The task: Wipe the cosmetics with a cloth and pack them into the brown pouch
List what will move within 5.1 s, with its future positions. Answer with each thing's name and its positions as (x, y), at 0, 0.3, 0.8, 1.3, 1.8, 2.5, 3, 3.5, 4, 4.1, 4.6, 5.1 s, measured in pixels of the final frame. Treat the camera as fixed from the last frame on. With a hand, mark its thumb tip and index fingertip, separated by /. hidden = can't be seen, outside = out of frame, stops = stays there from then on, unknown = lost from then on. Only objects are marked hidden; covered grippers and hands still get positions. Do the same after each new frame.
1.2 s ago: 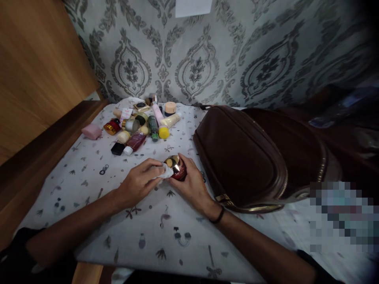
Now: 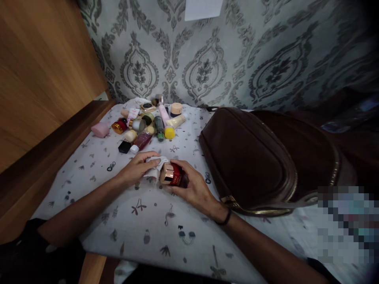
red jar with rose-gold lid: (174, 175) (177, 167) (177, 165) (179, 166) (180, 168) (173, 185) (178, 175) (172, 178) (173, 174) (172, 175) (177, 172) (179, 169)
white wiping cloth: (155, 170) (158, 167) (159, 168) (165, 168) (168, 170) (165, 168) (163, 167) (162, 165) (160, 164) (160, 164) (166, 169) (164, 168)
left hand: (164, 160)/(163, 161) (165, 159)/(163, 160) (167, 159)/(166, 158) (166, 166)/(169, 163) (167, 172)/(174, 166) (168, 167)/(170, 164) (167, 167)/(170, 163) (166, 165)/(168, 162) (163, 162)/(166, 160) (164, 164)/(167, 161) (165, 169)/(173, 165) (164, 169)/(173, 165)
right hand: (165, 186)/(167, 163) (169, 178)/(174, 158) (182, 164)/(176, 152) (183, 164)/(179, 155) (184, 163)/(180, 156) (170, 180)/(167, 170) (180, 164)/(176, 160) (168, 185)/(167, 163) (172, 175)/(174, 165) (172, 174)/(174, 165) (179, 167)/(174, 157) (182, 164)/(175, 155)

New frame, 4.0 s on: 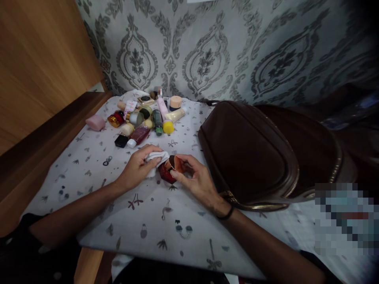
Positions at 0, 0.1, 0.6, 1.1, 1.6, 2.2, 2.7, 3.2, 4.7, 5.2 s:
red jar with rose-gold lid: (171, 169) (170, 169) (175, 167) (177, 164) (175, 167) (174, 166) (178, 162) (175, 164) (176, 168) (172, 168)
white wiping cloth: (158, 159) (158, 159) (164, 164) (162, 163) (161, 161) (167, 166) (168, 165) (163, 163) stops
left hand: (161, 157)/(164, 154) (162, 158)/(165, 156) (162, 163)/(172, 159) (162, 163)/(172, 160) (162, 162)/(169, 156) (164, 167)/(173, 160) (163, 167)/(174, 167) (164, 165)/(171, 159) (161, 166)/(170, 168) (161, 165)/(170, 161)
right hand: (169, 170)/(172, 160) (170, 169)/(172, 160) (178, 162)/(173, 152) (180, 159)/(173, 150) (177, 164)/(172, 150) (177, 162)/(172, 152) (183, 155)/(177, 151) (177, 162)/(175, 154) (179, 159)/(174, 152) (173, 167)/(172, 155)

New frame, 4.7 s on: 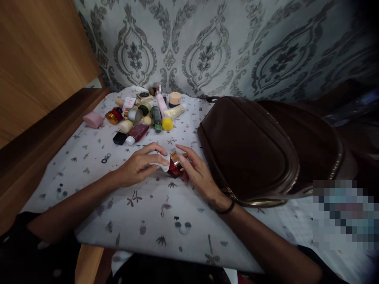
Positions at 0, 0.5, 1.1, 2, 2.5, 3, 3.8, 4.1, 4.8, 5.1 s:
red jar with rose-gold lid: (175, 165) (171, 165) (178, 173) (174, 166) (175, 169) (179, 164) (174, 166) (176, 163) (177, 164) (173, 163)
white wiping cloth: (162, 162) (161, 162) (168, 170) (159, 162) (164, 165) (167, 165) (161, 161) (170, 166) (163, 163) (160, 160)
left hand: (160, 163)/(169, 165) (159, 162)/(169, 158) (166, 170)/(176, 165) (160, 162)/(169, 158) (162, 165)/(173, 160) (162, 166)/(174, 170) (161, 162)/(170, 157) (164, 169)/(177, 163) (160, 162)/(172, 163) (159, 160)/(169, 156)
right hand: (178, 156)/(173, 149) (172, 165)/(171, 152) (174, 160)/(178, 164) (176, 161)/(173, 148) (174, 160)/(174, 162) (180, 153)/(177, 157) (174, 161)/(177, 160) (176, 158)/(175, 152) (178, 155)/(176, 158) (174, 161)/(174, 153)

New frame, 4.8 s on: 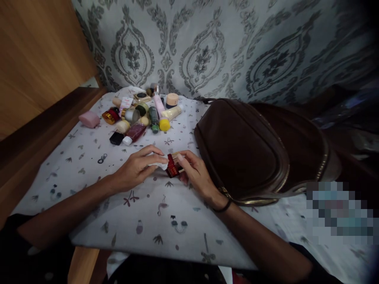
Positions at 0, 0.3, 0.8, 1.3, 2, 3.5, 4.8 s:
white wiping cloth: (160, 163) (157, 160) (166, 167) (163, 165) (165, 165) (167, 172) (156, 174)
left hand: (157, 162)/(169, 162) (156, 160)/(166, 156) (160, 168)/(174, 165) (159, 165)/(172, 163) (161, 168)/(175, 162) (162, 172)/(176, 165) (163, 159)/(156, 161)
right hand: (175, 155)/(173, 158) (171, 161)/(171, 154) (172, 157)/(172, 163) (175, 155)/(172, 158) (172, 157)/(174, 160) (178, 152)/(171, 167) (181, 154)/(176, 148)

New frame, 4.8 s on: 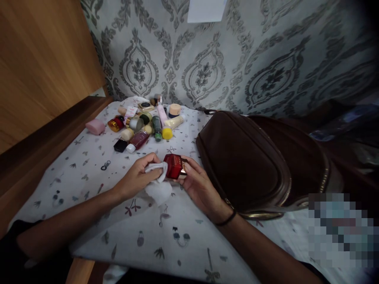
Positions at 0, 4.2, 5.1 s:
white wiping cloth: (158, 183) (159, 179) (99, 125)
small pink case: (95, 127) (95, 127) (106, 130)
left hand: (166, 168)/(158, 170) (164, 170)/(160, 170) (97, 110)/(95, 112)

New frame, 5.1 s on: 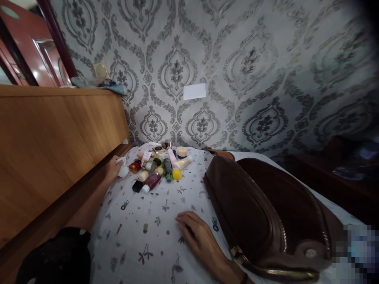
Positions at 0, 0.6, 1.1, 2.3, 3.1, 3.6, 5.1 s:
white wiping cloth: (123, 168) (126, 168) (124, 165) (175, 196) (187, 213) (181, 201) (168, 217)
frosted jar with gold lid: (150, 166) (150, 166) (150, 166) (182, 206) (185, 216) (181, 211) (180, 210)
left hand: (123, 157)/(121, 158) (124, 158)/(123, 157) (124, 160)/(127, 156) (183, 211)/(185, 197) (187, 210)/(193, 212) (183, 198)/(186, 199) (171, 215)/(173, 214)
right hand: (183, 223)/(174, 223) (185, 220)/(178, 222) (185, 220)/(178, 222) (185, 221)/(187, 198) (178, 224)/(181, 202) stops

